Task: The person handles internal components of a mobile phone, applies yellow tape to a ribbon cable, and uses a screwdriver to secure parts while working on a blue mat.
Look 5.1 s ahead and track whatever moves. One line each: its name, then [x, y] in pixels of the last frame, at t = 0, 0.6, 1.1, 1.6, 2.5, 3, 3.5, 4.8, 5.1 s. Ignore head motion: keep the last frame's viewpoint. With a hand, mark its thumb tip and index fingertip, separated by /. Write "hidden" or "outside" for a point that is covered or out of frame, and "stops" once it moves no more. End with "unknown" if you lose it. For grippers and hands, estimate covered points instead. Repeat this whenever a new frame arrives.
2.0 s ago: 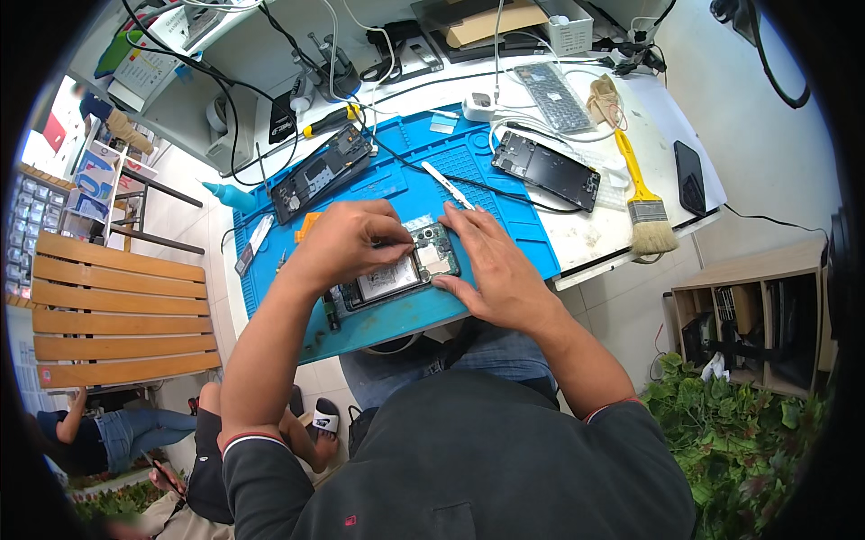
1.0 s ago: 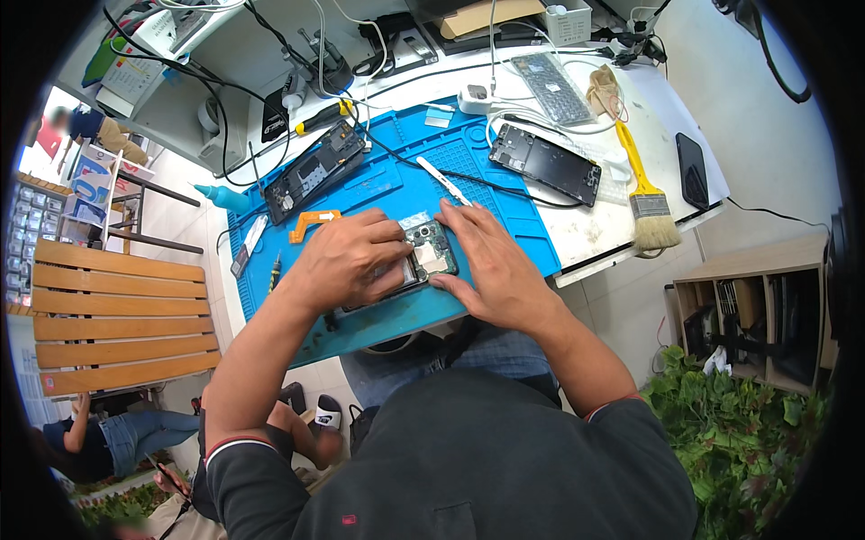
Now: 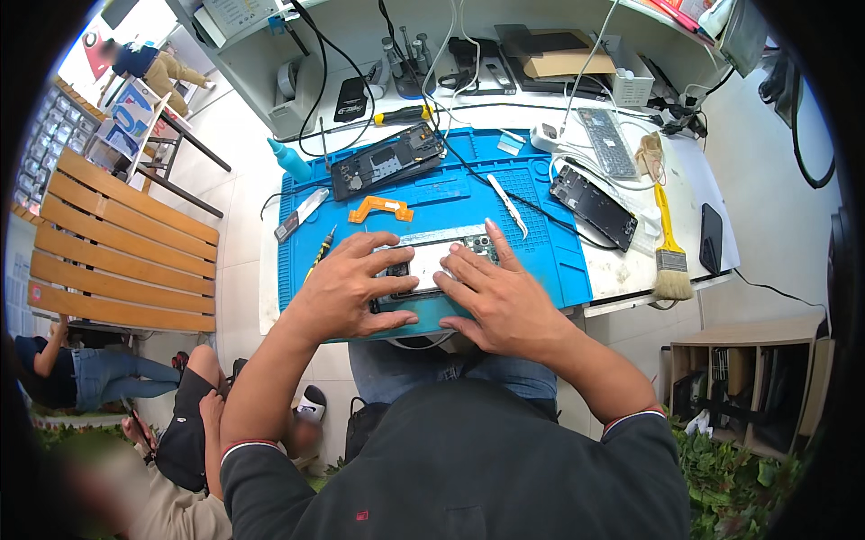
orange ribbon cable: [380, 205] [400, 211] [407, 230] [417, 253] [439, 256] stops
left hand: [412, 315]/[414, 284] [385, 217]/[392, 199] [375, 212]/[374, 199] [418, 249]/[419, 238] [440, 252]/[436, 249] stops
right hand: [446, 322]/[443, 277] [496, 299]/[500, 268] [503, 299]/[505, 274] [496, 274]/[491, 256] [518, 271]/[497, 256] [504, 276]/[479, 263] [499, 282]/[479, 270] stops

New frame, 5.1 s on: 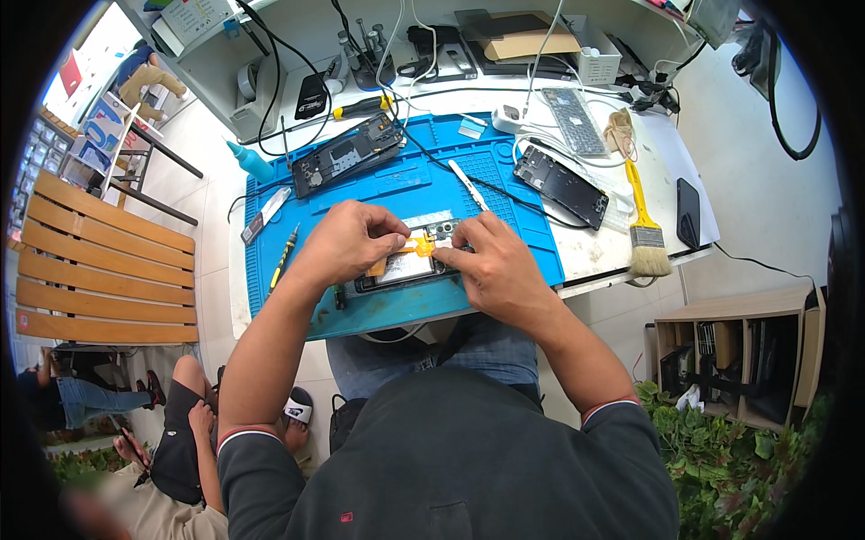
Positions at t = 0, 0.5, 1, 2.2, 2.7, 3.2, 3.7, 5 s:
left hand: [401, 243]/[401, 235] [400, 242]/[399, 236] [401, 242]/[400, 236] [401, 243]/[401, 237] [401, 239]/[398, 228] [423, 254]/[423, 247] [429, 255]/[416, 253] [430, 257]/[418, 254]

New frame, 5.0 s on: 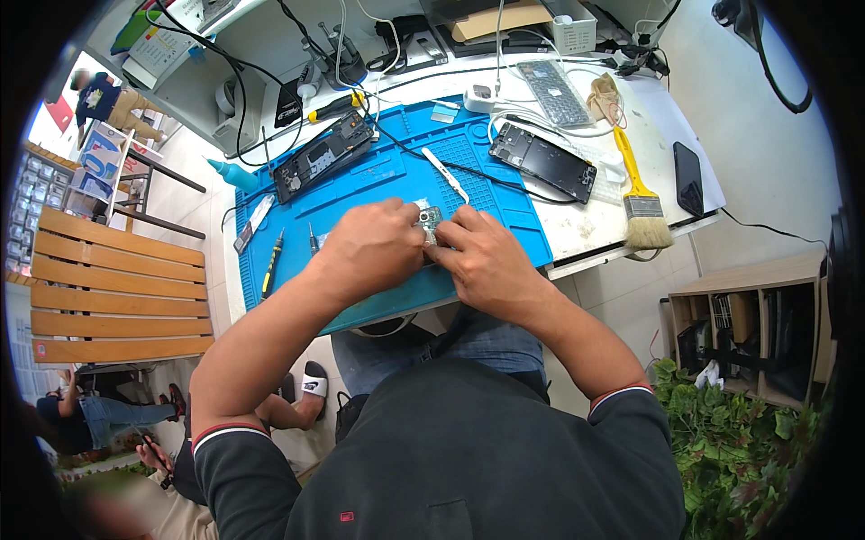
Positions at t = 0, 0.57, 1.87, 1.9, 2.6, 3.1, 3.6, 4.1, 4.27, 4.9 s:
opened smartphone with exposed battery: [428, 232] [428, 232] [391, 253] [390, 253] [375, 251] [383, 261] [378, 243] [379, 238] [372, 242] [371, 243]
orange ribbon cable: hidden hidden [373, 260] [375, 258] [315, 252] [310, 271] [332, 275] [348, 290] [368, 265] [389, 244]
left hand: [413, 247]/[400, 245] [402, 237]/[430, 205] [392, 239]/[414, 195] [392, 238]/[413, 193] [328, 212]/[330, 211] [313, 241]/[315, 236] [327, 242]/[328, 225] [318, 258]/[323, 246] [328, 252]/[330, 244] [338, 224]/[334, 212]
right hand: [451, 265]/[433, 249] [452, 265]/[434, 247] [421, 258]/[416, 238] [416, 256]/[412, 236] [414, 274]/[382, 226] [420, 250]/[363, 222] [368, 278]/[402, 191] [415, 257]/[382, 193] [398, 270]/[362, 214] [385, 256]/[383, 240]

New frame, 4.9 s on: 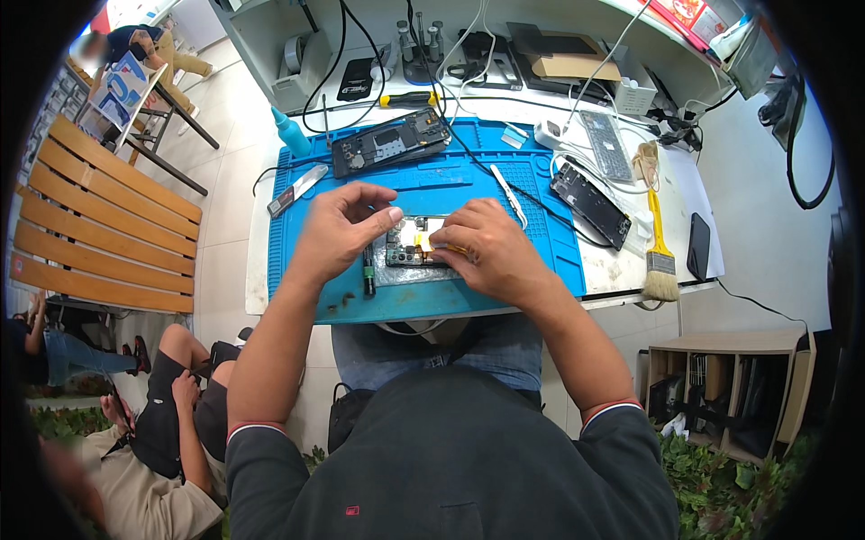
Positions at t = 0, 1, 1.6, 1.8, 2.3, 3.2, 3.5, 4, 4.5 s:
left hand: [398, 215]/[392, 202] [382, 265]/[421, 249] [384, 264]/[419, 247] [383, 265]/[417, 249] [381, 245]/[417, 237] [381, 250]/[420, 238] [382, 258]/[417, 247] [386, 265]/[418, 251] [394, 264]/[413, 254]
right hand: [437, 257]/[439, 242] [443, 266]/[440, 252] [443, 265]/[439, 252] [442, 265]/[438, 251] [444, 261]/[443, 252] [441, 264]/[441, 253] [441, 264]/[444, 254] [444, 263]/[443, 254] [425, 238]/[437, 215]

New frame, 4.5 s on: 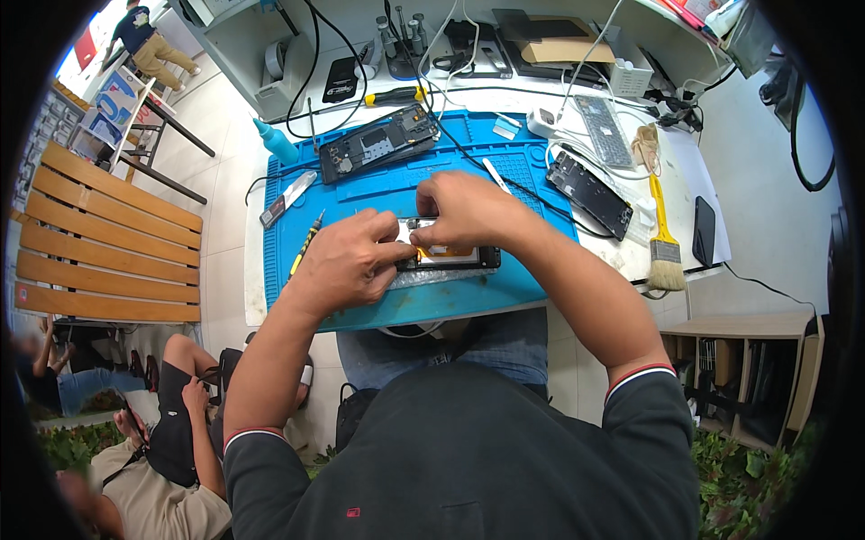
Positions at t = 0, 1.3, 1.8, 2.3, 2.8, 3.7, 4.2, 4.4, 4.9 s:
opened smartphone with exposed battery: [442, 251] [442, 251] [442, 251] [447, 241] [460, 248] [462, 255] stops
orange ribbon cable: [447, 256] [450, 247] [426, 251] [427, 250] [450, 252] stops
left hand: [389, 267]/[407, 256] [387, 263]/[409, 253] [383, 260]/[407, 249] [388, 267]/[412, 255] [429, 254]/[452, 235] [440, 244]/[461, 234] [435, 248]/[461, 240] [437, 251]/[462, 243] [427, 251]/[462, 241]
right hand: [420, 238]/[432, 213] [432, 240]/[436, 213] [443, 254]/[435, 222] [445, 260]/[434, 222] [490, 278]/[482, 214] [466, 287]/[472, 250] [466, 294]/[474, 253] stops

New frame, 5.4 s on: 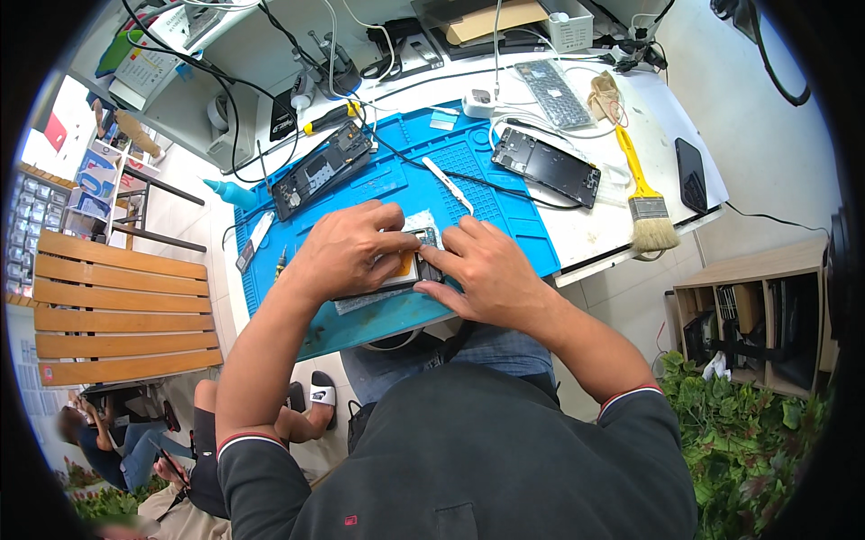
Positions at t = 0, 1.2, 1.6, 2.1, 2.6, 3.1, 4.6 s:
opened smartphone with exposed battery: [401, 269] [423, 260] [381, 266] stops
left hand: [389, 259]/[414, 246] [408, 267]/[420, 251] [343, 242]/[360, 228] [320, 284]/[335, 264] [342, 288]/[359, 271] [335, 289]/[355, 268] [279, 283]/[282, 263]
right hand: [426, 290]/[433, 256] [446, 274]/[447, 248] [436, 284]/[430, 247] [434, 287]/[430, 248] [434, 287]/[429, 249] [434, 284]/[427, 247] [466, 255]/[467, 215]

